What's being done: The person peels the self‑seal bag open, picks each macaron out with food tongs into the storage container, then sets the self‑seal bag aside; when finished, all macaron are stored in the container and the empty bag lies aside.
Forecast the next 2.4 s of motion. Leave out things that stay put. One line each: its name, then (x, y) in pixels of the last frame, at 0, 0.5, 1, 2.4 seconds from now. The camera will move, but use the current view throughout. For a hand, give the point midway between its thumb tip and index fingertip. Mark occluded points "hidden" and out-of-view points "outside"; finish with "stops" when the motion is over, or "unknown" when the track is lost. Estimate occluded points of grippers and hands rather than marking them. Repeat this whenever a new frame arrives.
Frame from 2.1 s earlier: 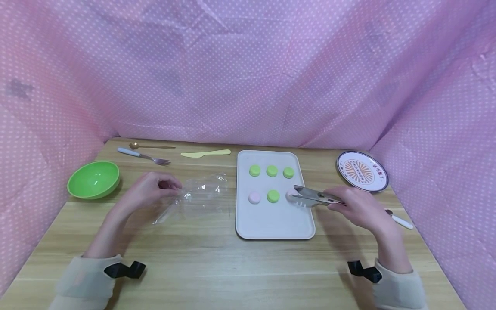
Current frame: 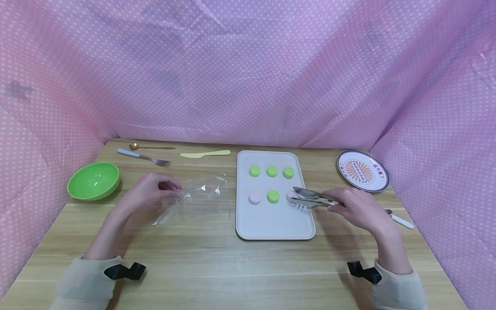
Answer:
metal food tongs: (319, 199) (326, 187) (336, 185) hidden
right hand: (325, 204) (331, 192) (334, 177) unknown

